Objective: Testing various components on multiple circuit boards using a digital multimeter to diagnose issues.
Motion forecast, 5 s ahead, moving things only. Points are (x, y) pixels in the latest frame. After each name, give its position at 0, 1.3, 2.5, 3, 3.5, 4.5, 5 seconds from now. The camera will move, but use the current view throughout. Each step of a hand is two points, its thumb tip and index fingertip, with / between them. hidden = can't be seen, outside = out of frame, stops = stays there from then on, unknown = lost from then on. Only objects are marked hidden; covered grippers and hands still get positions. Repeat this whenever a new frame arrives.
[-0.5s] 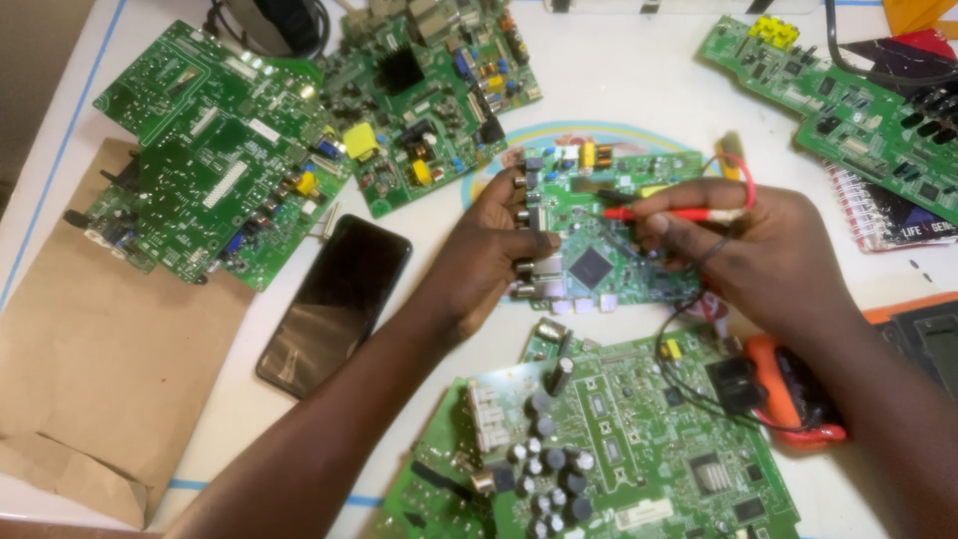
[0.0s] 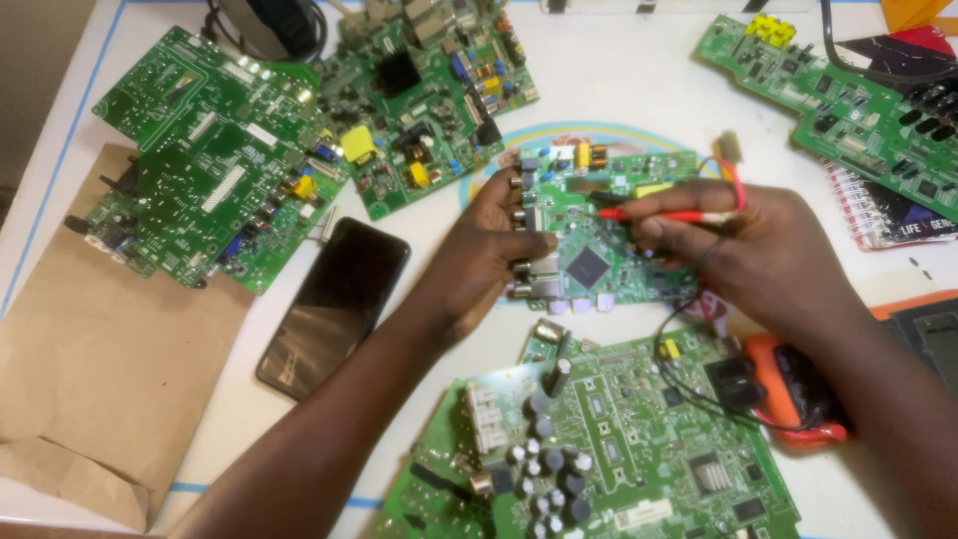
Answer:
small green circuit board with square chip and yellow transformer: (605, 232) (605, 234) (606, 231) (611, 235) (620, 253) (614, 270) (611, 263)
left hand: (552, 238)/(517, 158) (555, 241)/(528, 162) (557, 240)/(521, 162) (557, 239)/(523, 161) (558, 250)/(546, 168) stops

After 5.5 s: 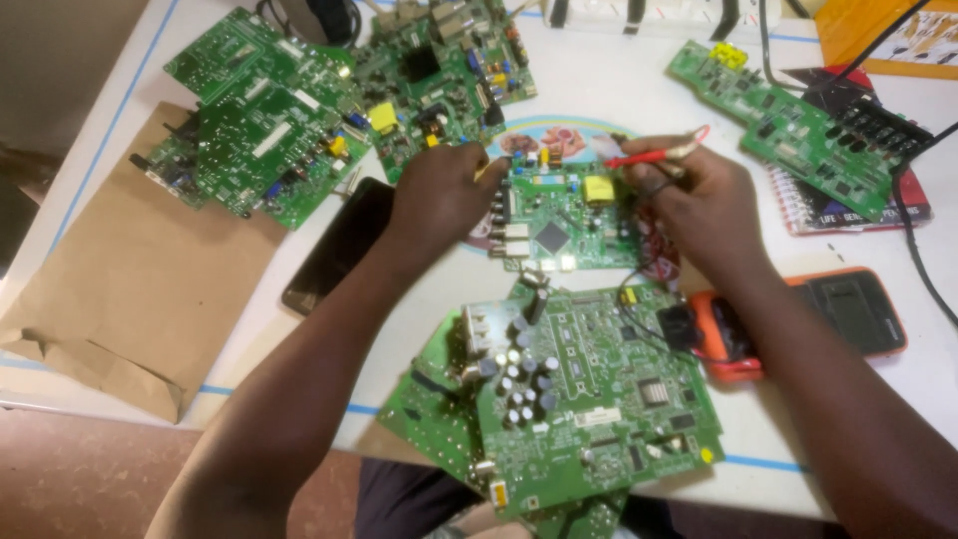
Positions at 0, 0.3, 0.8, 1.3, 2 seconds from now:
red and black multimeter probes: (647, 159) (669, 155) (657, 154) (699, 139) (636, 192)
large green circuit board with capacitors and heatsink: (590, 394) (590, 394) (584, 378) (577, 293) (555, 308)
green circuit board, solder side with black stripes: (449, 410) (449, 410) (449, 410) (488, 353) (524, 390)
left hand: (503, 165)/(486, 180) (552, 288)/(522, 291) (529, 318)/(514, 305) (519, 198)/(522, 216) (495, 259)/(473, 189)
right hand: (631, 178)/(629, 157) (651, 160)/(646, 165) (646, 167)/(636, 162) (683, 146)/(671, 143) (615, 239)/(624, 213)

